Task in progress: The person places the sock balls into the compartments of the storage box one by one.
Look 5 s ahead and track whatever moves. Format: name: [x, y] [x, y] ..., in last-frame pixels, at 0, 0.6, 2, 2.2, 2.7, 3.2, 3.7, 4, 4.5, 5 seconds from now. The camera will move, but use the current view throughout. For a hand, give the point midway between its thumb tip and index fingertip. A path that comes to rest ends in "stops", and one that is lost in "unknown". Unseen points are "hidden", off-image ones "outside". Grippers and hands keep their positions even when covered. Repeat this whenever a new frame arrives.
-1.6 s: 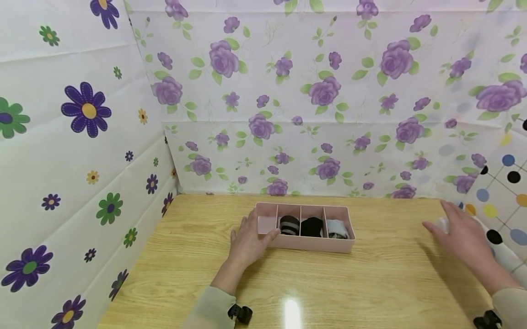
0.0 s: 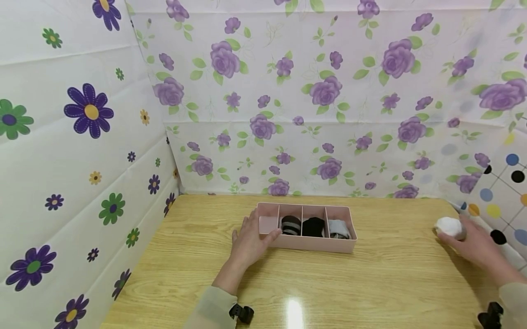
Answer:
white sock ball: [450, 228] [449, 227] [384, 207] [374, 205] [346, 203] [319, 206] [299, 209] [290, 210] [281, 210] [279, 212]
right hand: [441, 219] [439, 221] [377, 205] [366, 203] [340, 201] [314, 204] [294, 206] [286, 207] [277, 207] [275, 209]

